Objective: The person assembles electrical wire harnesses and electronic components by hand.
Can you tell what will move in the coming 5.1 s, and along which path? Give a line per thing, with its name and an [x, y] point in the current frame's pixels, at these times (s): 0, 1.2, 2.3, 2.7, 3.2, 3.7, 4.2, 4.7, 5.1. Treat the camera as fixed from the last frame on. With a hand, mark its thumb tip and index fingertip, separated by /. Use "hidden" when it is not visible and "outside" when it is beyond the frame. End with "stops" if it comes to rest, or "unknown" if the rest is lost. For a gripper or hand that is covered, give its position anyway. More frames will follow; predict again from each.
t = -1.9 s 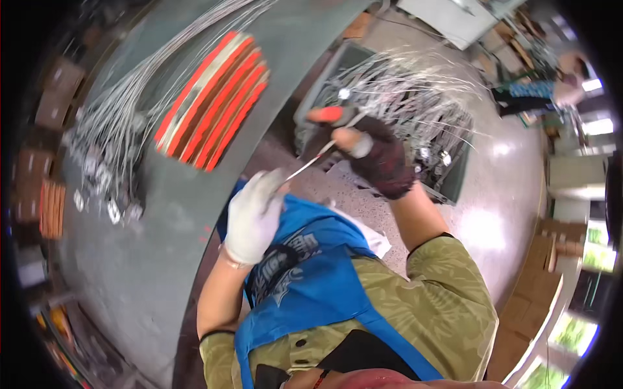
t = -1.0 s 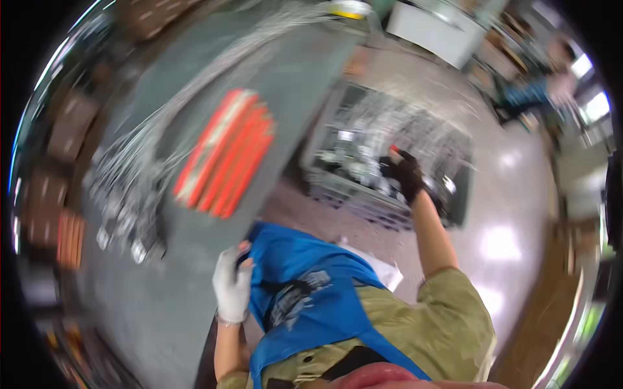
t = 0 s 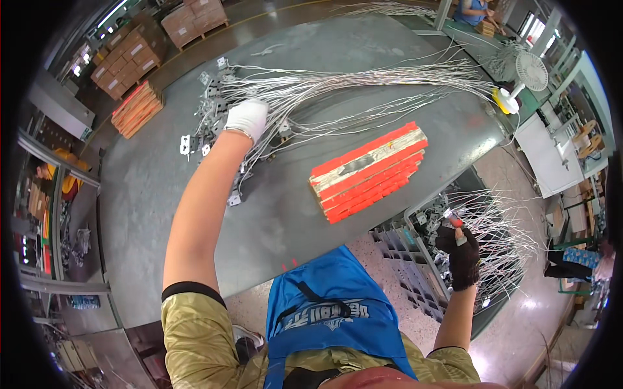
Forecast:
metal thermostat with long wire: hidden [289, 110] [156, 251] [149, 217] [334, 230] [368, 214] [371, 214] [343, 239] [343, 240]
left hand: [257, 114]/[259, 113] [282, 133]/[263, 129] [136, 334]/[129, 325] [131, 343]/[124, 339] [265, 268]/[261, 265] [282, 265]/[283, 260] [265, 265]/[266, 261] [276, 272]/[272, 269] [279, 273]/[274, 270]
right hand: [459, 228]/[450, 220] [460, 219]/[450, 210] [225, 150]/[214, 167] [221, 136]/[197, 144] [471, 151]/[464, 149] [450, 160]/[451, 161] [464, 158]/[464, 156] [467, 154]/[466, 146] [469, 149]/[472, 144]

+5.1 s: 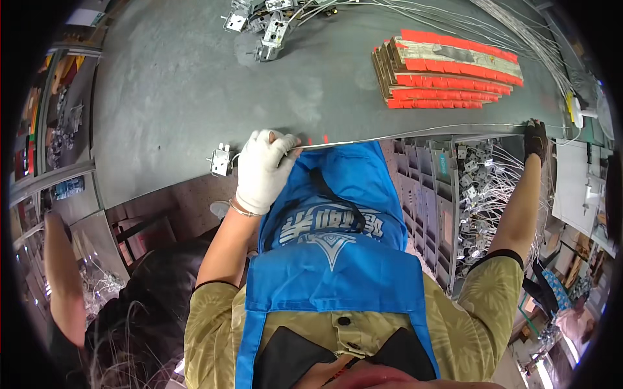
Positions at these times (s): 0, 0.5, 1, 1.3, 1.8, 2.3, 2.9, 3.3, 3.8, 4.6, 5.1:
metal thermostat with long wire: [380, 138] [404, 127] [377, 137] [375, 139] [370, 141] [371, 140] [369, 142] [374, 140] [369, 158] [398, 150] [409, 165]
left hand: [299, 152]/[294, 147] [288, 156]/[285, 155] [306, 149]/[306, 146] [305, 151]/[301, 150] [307, 152]/[302, 153] [306, 153]/[302, 152] [300, 158]/[305, 150] [299, 155]/[310, 147] [298, 163]/[305, 157] [318, 148]/[336, 136] [321, 150]/[340, 147]
right hand: [531, 122]/[534, 119] [518, 114]/[521, 109] [434, 156]/[428, 154] [337, 153]/[327, 159] [334, 148]/[325, 155] [335, 155]/[337, 156] [316, 155]/[311, 161] [318, 151]/[309, 159] [473, 150]/[456, 128] [542, 154]/[531, 127] [571, 166]/[562, 145]

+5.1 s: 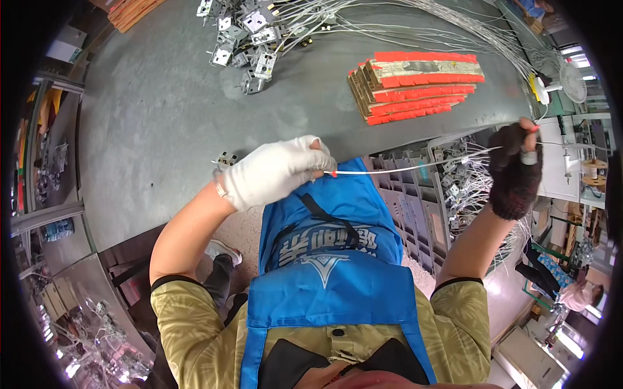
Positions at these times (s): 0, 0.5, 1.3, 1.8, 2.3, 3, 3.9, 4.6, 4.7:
metal thermostat with long wire: [394, 170] [392, 173] [449, 154] hidden hidden hidden hidden hidden hidden
metal thermostat with long wire: hidden hidden hidden hidden hidden outside [159, 76] [413, 128] [403, 130]
left hand: [313, 171]/[330, 166] [305, 168]/[327, 160] [358, 158]/[357, 162] [362, 185]/[374, 174] [275, 68]/[284, 51] outside [72, 214]/[62, 200] [286, 164]/[281, 159] [288, 161]/[281, 156]
right hand: [536, 136]/[524, 121] [579, 174]/[569, 165] [445, 151]/[423, 142] [487, 218]/[494, 213] [486, 202]/[486, 196] [576, 179]/[565, 157] outside [496, 105]/[489, 99] [492, 104]/[489, 100]

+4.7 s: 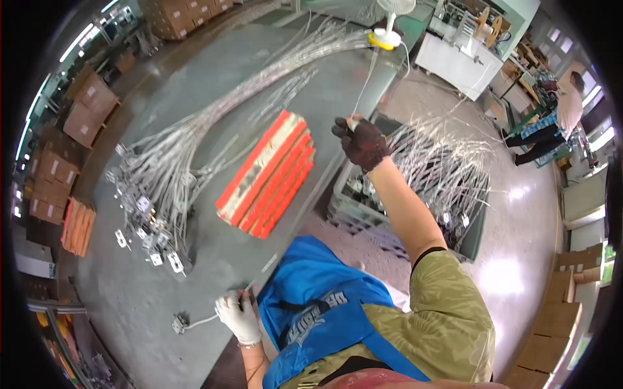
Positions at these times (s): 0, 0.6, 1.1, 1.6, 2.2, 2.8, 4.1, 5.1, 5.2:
metal thermostat with long wire: [297, 216] [301, 207] [303, 213] [292, 244] [281, 260] [279, 262] [281, 258] [298, 244] [297, 246]
left hand: [247, 295]/[239, 296] [254, 291]/[248, 291] [247, 299]/[244, 297] [254, 301]/[250, 299] [257, 305]/[253, 305] [258, 304]/[254, 305] [256, 310]/[251, 307] stops
right hand: [349, 116]/[345, 115] [345, 132]/[352, 129] [360, 115]/[368, 118] [364, 112]/[371, 106] [363, 105]/[369, 94] [268, 291]/[269, 298] [293, 233]/[293, 233] [316, 163]/[321, 168] [316, 163]/[320, 165]

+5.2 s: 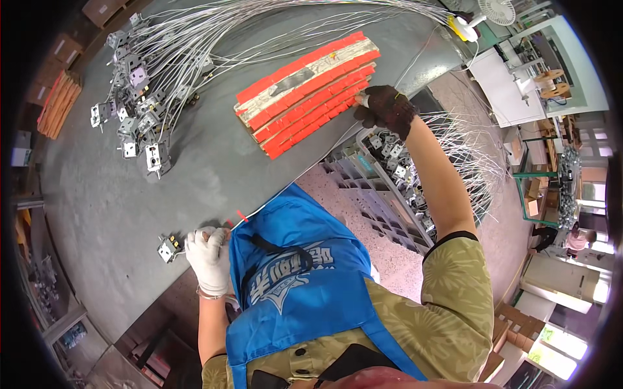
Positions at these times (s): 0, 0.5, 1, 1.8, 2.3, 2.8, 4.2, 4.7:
metal thermostat with long wire: [302, 175] [280, 189] [276, 193] [277, 194] [288, 208] [289, 195] [311, 166] [388, 176]
left hand: [225, 236]/[223, 231] [232, 234]/[232, 227] [230, 232]/[231, 225] [231, 234]/[234, 224] [230, 241]/[232, 231] [239, 228]/[237, 211] [219, 228]/[219, 216] [312, 210]/[315, 201]
right hand: [355, 95]/[354, 100] [263, 233]/[263, 241] [245, 222]/[243, 231] [249, 227]/[245, 234] [402, 128]/[386, 115] [441, 98]/[421, 84] [515, 109]/[509, 112] [419, 166]/[395, 159]

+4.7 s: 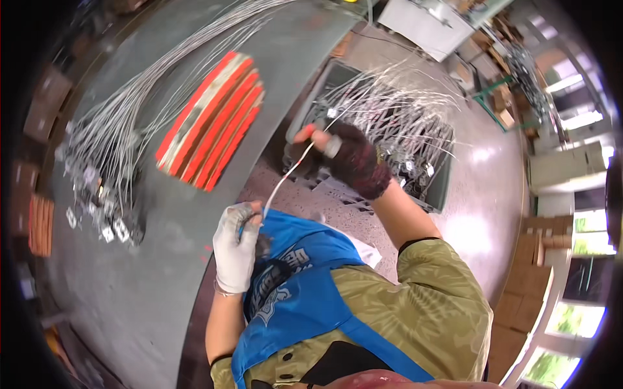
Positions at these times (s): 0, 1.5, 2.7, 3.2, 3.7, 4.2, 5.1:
metal thermostat with long wire: hidden [137, 131] [120, 210] [249, 157] [244, 159] [252, 158] [245, 191]
left hand: [255, 218]/[254, 210] [137, 166]/[132, 164] [158, 378]/[149, 378] [199, 258]/[194, 256] [199, 256]/[194, 254] [206, 264]/[201, 262] [211, 262]/[204, 259]
right hand: [318, 135]/[300, 141] [351, 111]/[343, 110] [93, 83]/[83, 103] [298, 61]/[297, 57] [294, 75]/[306, 68] [306, 62]/[319, 60] [316, 55]/[322, 53]

